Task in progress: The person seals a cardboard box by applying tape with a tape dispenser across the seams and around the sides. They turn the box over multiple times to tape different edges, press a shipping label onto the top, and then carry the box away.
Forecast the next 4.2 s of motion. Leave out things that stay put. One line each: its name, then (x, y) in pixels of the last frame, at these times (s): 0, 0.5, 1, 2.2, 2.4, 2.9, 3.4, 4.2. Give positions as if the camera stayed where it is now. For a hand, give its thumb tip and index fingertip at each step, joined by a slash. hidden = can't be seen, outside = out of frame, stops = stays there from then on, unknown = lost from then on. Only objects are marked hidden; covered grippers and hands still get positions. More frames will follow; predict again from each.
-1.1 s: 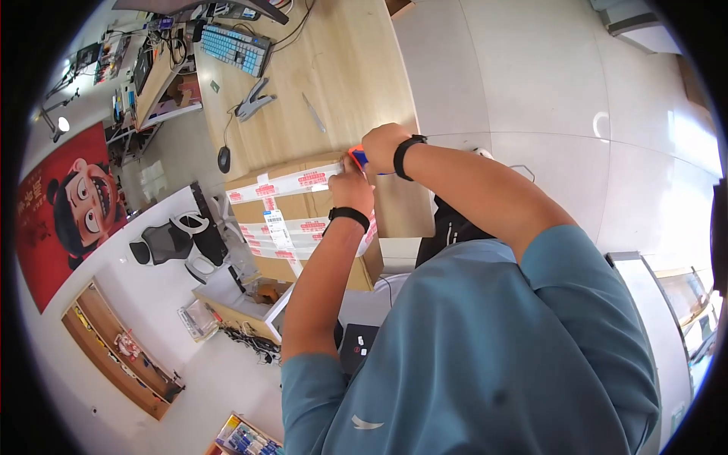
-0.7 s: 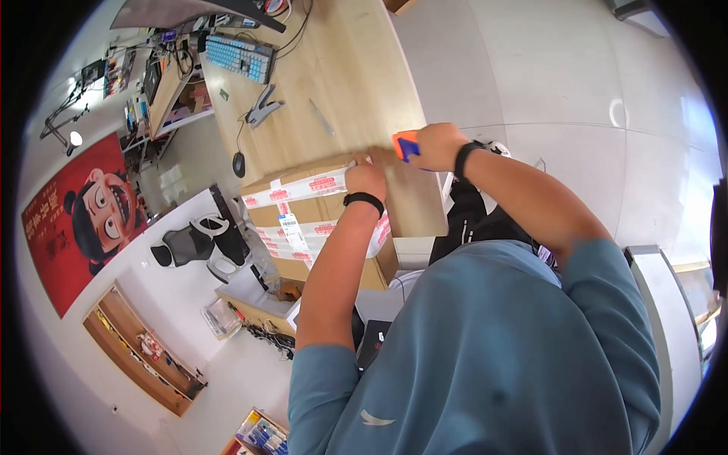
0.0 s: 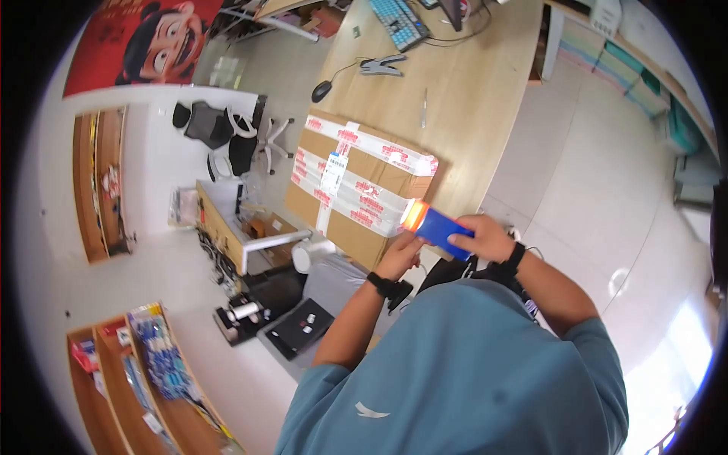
taped cardboard box: (355, 188) (355, 188) (354, 181) (268, 291) (332, 393) (549, 346) (600, 195) (565, 57)
orange and blue tape dispenser: (436, 229) (474, 155) (461, 133) stops
left hand: (420, 237)/(429, 243) (361, 282)/(368, 282) (359, 242)/(371, 234) (333, 251)/(352, 244) (358, 244)/(377, 233) (379, 259)/(375, 254) (394, 299)/(391, 300) (429, 321)/(427, 328)
right hand: (452, 240)/(452, 235) (472, 183)/(479, 173) (411, 206)/(421, 204) (365, 410)/(397, 395) (416, 452)/outside (546, 358)/(593, 340) (586, 219)/(621, 209) (573, 101)/(577, 83)

